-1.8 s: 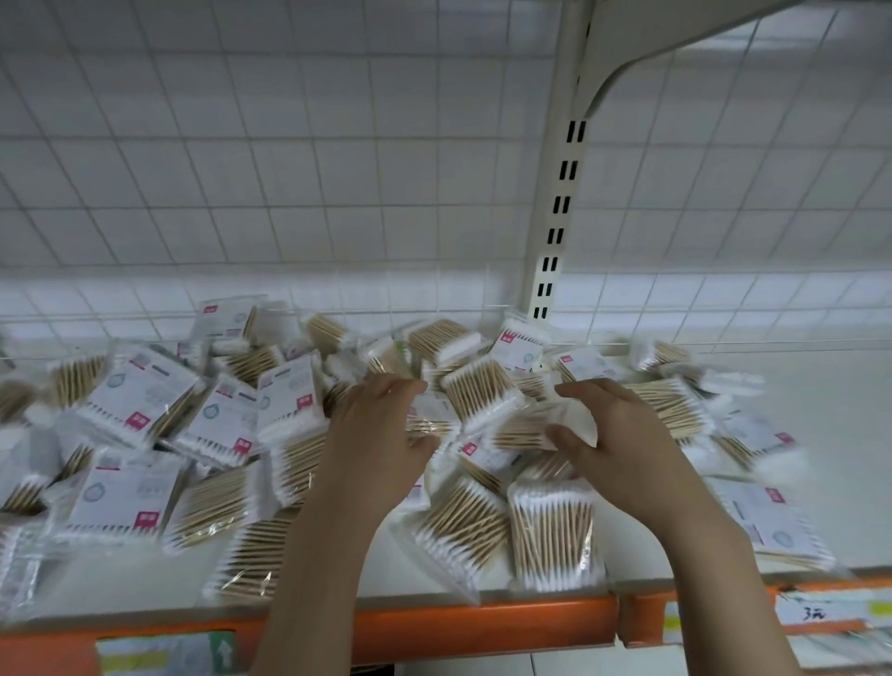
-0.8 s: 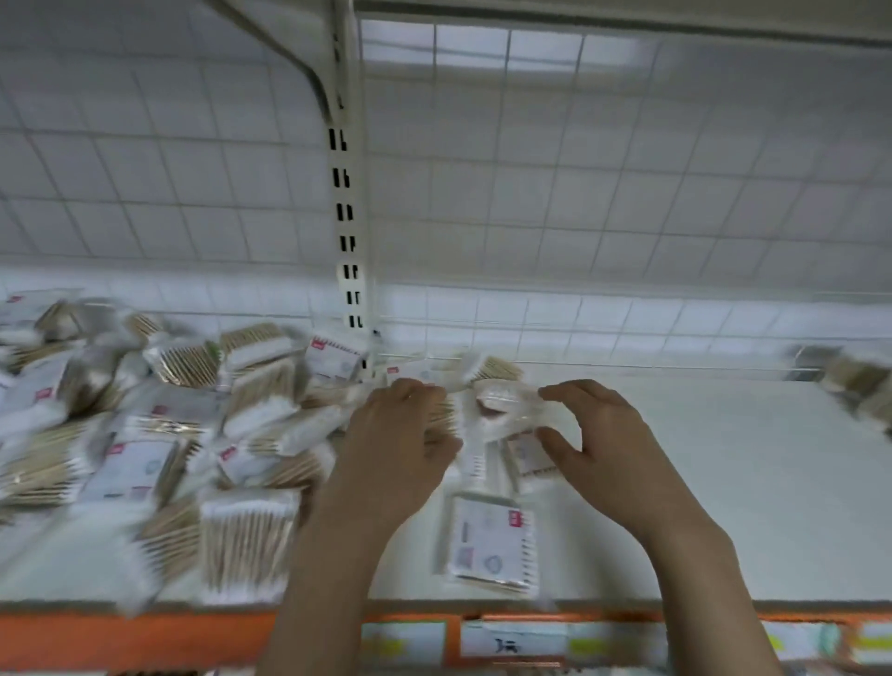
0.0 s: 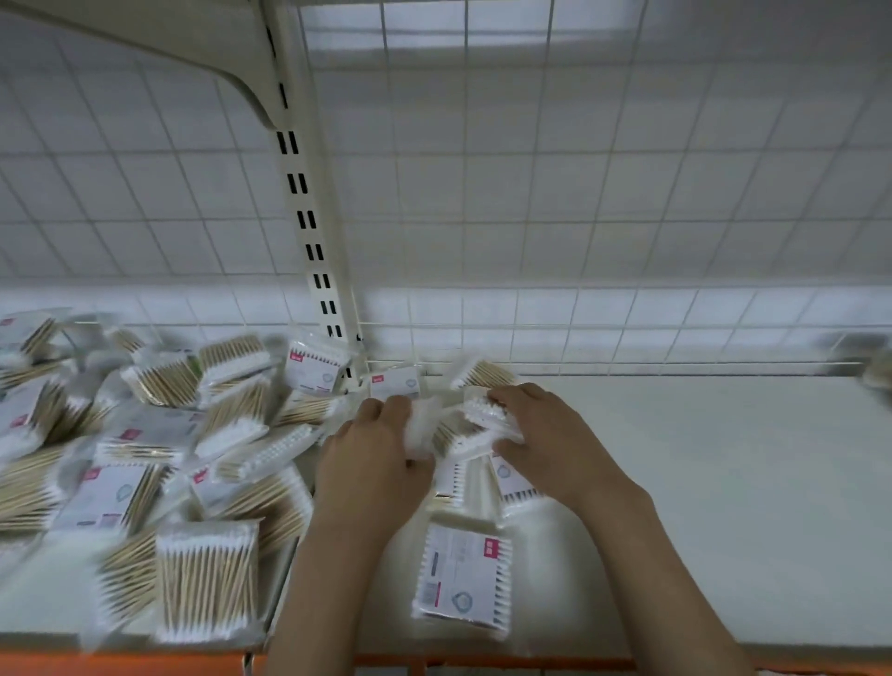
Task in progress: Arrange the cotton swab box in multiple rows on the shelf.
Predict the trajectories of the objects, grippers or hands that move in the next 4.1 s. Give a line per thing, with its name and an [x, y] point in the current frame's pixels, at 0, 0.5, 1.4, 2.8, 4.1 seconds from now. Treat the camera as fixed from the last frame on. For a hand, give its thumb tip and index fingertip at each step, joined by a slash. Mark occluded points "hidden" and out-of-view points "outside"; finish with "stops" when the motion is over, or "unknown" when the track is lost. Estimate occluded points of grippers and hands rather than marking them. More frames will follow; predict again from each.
cotton swab packet: [491, 415] [610, 383] [644, 372] [618, 345] hidden
cotton swab packet: [422, 425] [568, 366] [612, 411] [629, 383] [615, 370]
left hand: [429, 438]/[414, 390] [545, 383]/[560, 352] [577, 408]/[583, 385] [594, 360]/[597, 345] [411, 420]/[395, 385]
right hand: [496, 427]/[484, 381] [630, 397]/[605, 362] [653, 362]/[645, 339] [698, 366]/[694, 345] [482, 379]/[491, 359]

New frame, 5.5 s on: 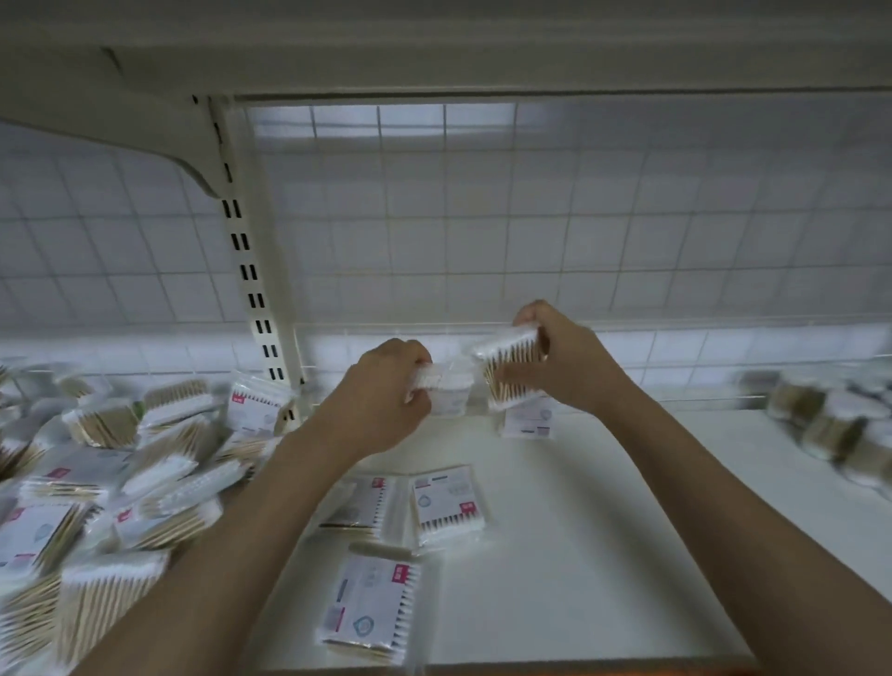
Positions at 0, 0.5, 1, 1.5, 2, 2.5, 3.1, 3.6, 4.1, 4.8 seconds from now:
cotton swab packet: [510, 365] [540, 435] [550, 432] hidden hidden hidden hidden hidden hidden hidden
cotton swab packet: [443, 386] [493, 438] [514, 440] [538, 435] [542, 438] [542, 438] [542, 438] [542, 438] hidden hidden
cotton swab packet: [446, 505] [446, 505] [446, 505] [446, 505] [446, 505] [446, 505] [443, 500] [431, 496] [474, 472] [541, 470]
cotton swab packet: [360, 505] [360, 505] [360, 505] [360, 505] [360, 505] [360, 505] [379, 497] [372, 488] [384, 480] [481, 494]
left hand: [425, 384]/[430, 361] [477, 418]/[483, 397] [496, 421]/[499, 405] [522, 411]/[520, 397] [523, 425]/[504, 372] [390, 477]/[386, 442] [377, 511]/[396, 455] [383, 519]/[403, 453] [400, 462]/[408, 437] [464, 480]/[468, 452]
right hand: [497, 371]/[514, 332] [554, 424]/[549, 397] [545, 412]/[550, 377] [597, 408]/[591, 382] [587, 426]/[579, 400] [463, 472]/[460, 443] [428, 514]/[479, 499] [427, 511]/[464, 511] [500, 474]/[500, 420] [549, 442]/[513, 416]

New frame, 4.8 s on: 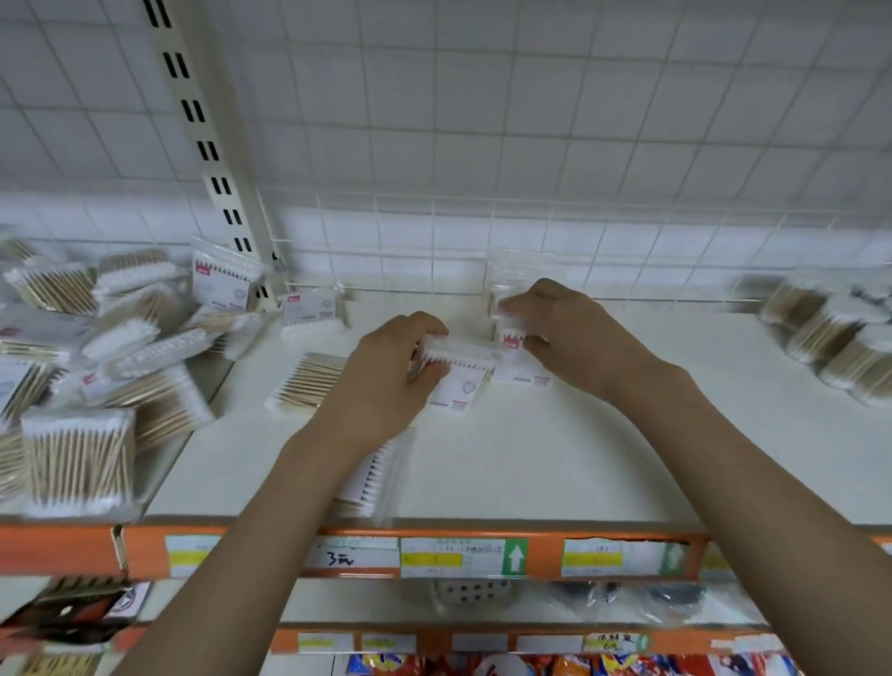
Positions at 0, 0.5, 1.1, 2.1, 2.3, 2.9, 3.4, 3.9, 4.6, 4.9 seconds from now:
cotton swab packet: [521, 355] [519, 342] [536, 322] hidden hidden hidden hidden hidden hidden hidden
cotton swab packet: [457, 374] [459, 384] [536, 370] [525, 358] [525, 358] [525, 358] [525, 358] hidden hidden hidden
cotton swab packet: [367, 478] [367, 478] [367, 478] [367, 478] [367, 478] [335, 464] [434, 421] [531, 389] [537, 378] [544, 355]
cotton swab packet: [312, 383] [312, 383] [312, 383] [312, 383] [312, 383] [325, 374] [338, 388] [422, 401] [481, 405] [538, 404]
left hand: [441, 359]/[447, 332] [429, 379]/[432, 338] [509, 356]/[517, 320] [300, 385]/[311, 347] [306, 382]/[318, 345] [342, 398]/[356, 333] [365, 374]/[333, 338] [428, 395]/[417, 356] [455, 402]/[467, 357] [513, 402]/[528, 359]
right hand: [533, 329]/[499, 300] [538, 342]/[518, 304] [597, 361]/[592, 327] [402, 413]/[410, 382] [349, 453]/[391, 390] [339, 466]/[378, 415] [461, 423]/[455, 369] [559, 379]/[508, 339] [547, 375]/[528, 323] [597, 379]/[589, 329]

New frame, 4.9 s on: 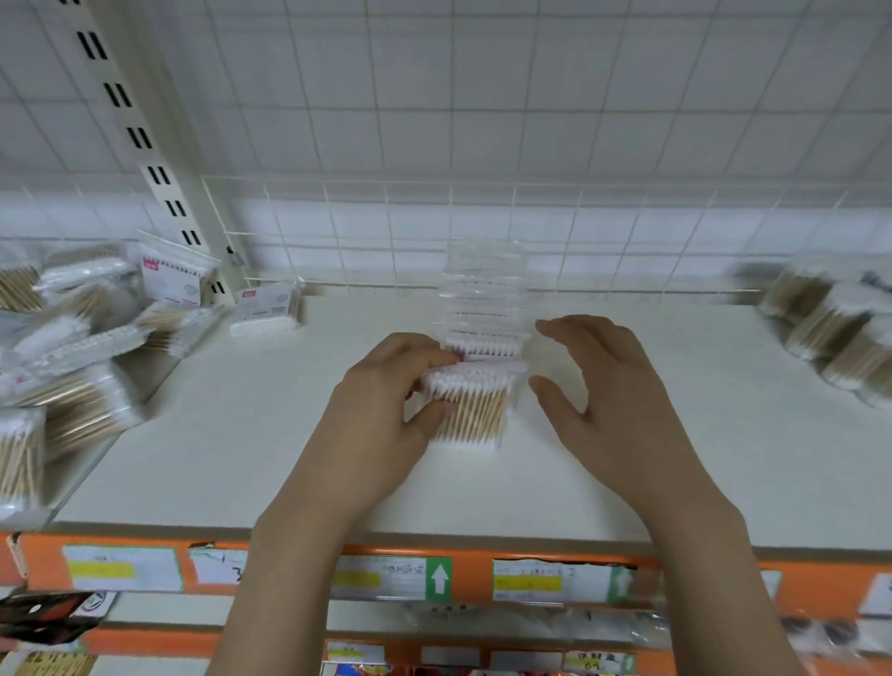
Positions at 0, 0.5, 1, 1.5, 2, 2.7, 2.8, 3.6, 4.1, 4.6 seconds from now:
cotton swab packet: [470, 406] [484, 393] [446, 396] [446, 396] [446, 396] [446, 396] [446, 396] hidden hidden hidden
cotton swab packet: [265, 307] [265, 307] [265, 307] [265, 307] [265, 307] [260, 328] [259, 332] [453, 407] [477, 421] [492, 392]
cotton swab packet: [176, 275] [176, 275] [176, 275] [176, 275] [176, 275] [187, 261] [182, 262] [368, 391] [398, 446] [483, 454]
left hand: [447, 404]/[463, 356] [463, 389]/[466, 326] [331, 358]/[328, 309] [87, 255]/[85, 207] [131, 260]/[128, 198] [157, 233]/[172, 209] [147, 227]/[165, 201] [332, 366]/[344, 335] [370, 436]/[371, 411] [465, 439]/[466, 410]
right hand: [540, 378]/[536, 322] [562, 391]/[559, 346] [411, 363]/[416, 317] [226, 264]/[238, 231] [234, 281]/[284, 289] [235, 312]/[275, 295] [235, 315]/[275, 278] [475, 406]/[462, 361] [500, 412]/[498, 382] [556, 391]/[556, 349]

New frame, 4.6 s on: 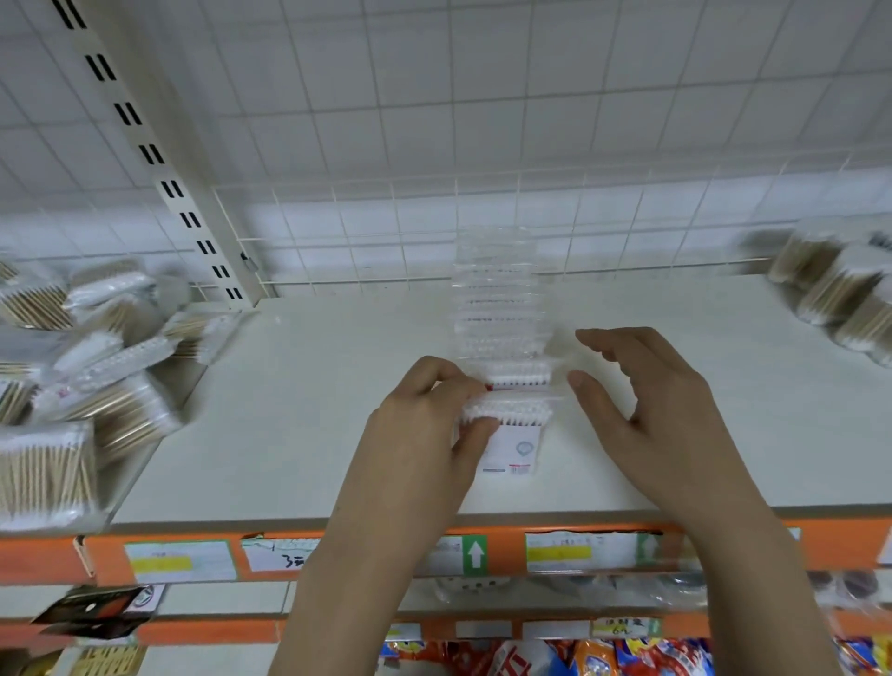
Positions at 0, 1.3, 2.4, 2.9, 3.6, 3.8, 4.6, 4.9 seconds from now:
cotton swab packet: [46, 477] [46, 477] [30, 438] [176, 378] [242, 298] [244, 293] [354, 299] [395, 290]
cotton swab packet: [109, 372] [109, 372] [134, 342] [282, 316] [387, 249] [392, 255] [424, 266] [420, 254]
left hand: [490, 423]/[490, 395] [36, 465]/[45, 409] [27, 446]/outside [180, 403]/[160, 376] [253, 318]/[245, 272] [251, 310]/[236, 267] [340, 319]/[336, 291] [375, 298]/[374, 279]
right hand: [575, 372]/[573, 332] [188, 394]/[191, 364] [125, 321]/[143, 271] [282, 298]/[275, 279] [374, 225]/[365, 205] [383, 231]/[372, 216] [420, 242]/[407, 216] [423, 218]/[427, 205]

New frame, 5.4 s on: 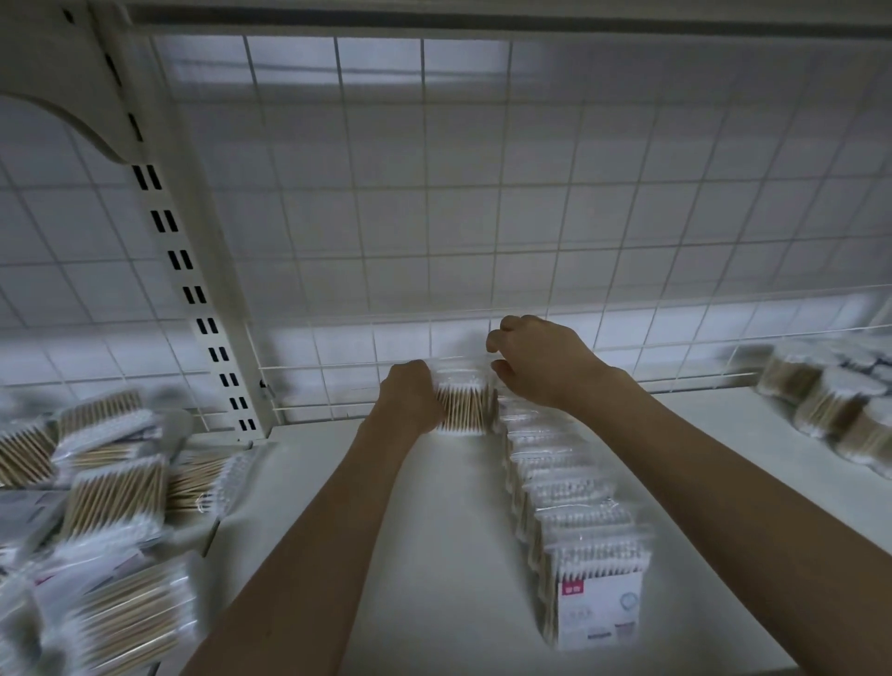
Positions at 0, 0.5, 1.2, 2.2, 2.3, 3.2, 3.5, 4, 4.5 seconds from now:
cotton swab packet: [21, 523] [21, 523] [21, 523] [4, 517] [4, 513] [355, 438] [395, 464] [426, 457] [465, 447]
cotton swab packet: [113, 503] [113, 503] [113, 503] [90, 498] [97, 488] [426, 406] [450, 428] [467, 423] [466, 401]
left hand: [429, 409]/[430, 398] [386, 430]/[367, 404] outside/[8, 523] outside outside [323, 417]/[338, 381] [369, 449]/[378, 416] [385, 455]/[404, 419] [425, 436]/[439, 409]
right hand: [494, 350]/[490, 339] [434, 371]/[431, 348] [163, 484]/[176, 454] [96, 508]/[148, 513] [108, 497]/[151, 500] [443, 375]/[431, 384] [464, 392]/[442, 395] [486, 392]/[471, 374] [486, 365]/[507, 383]

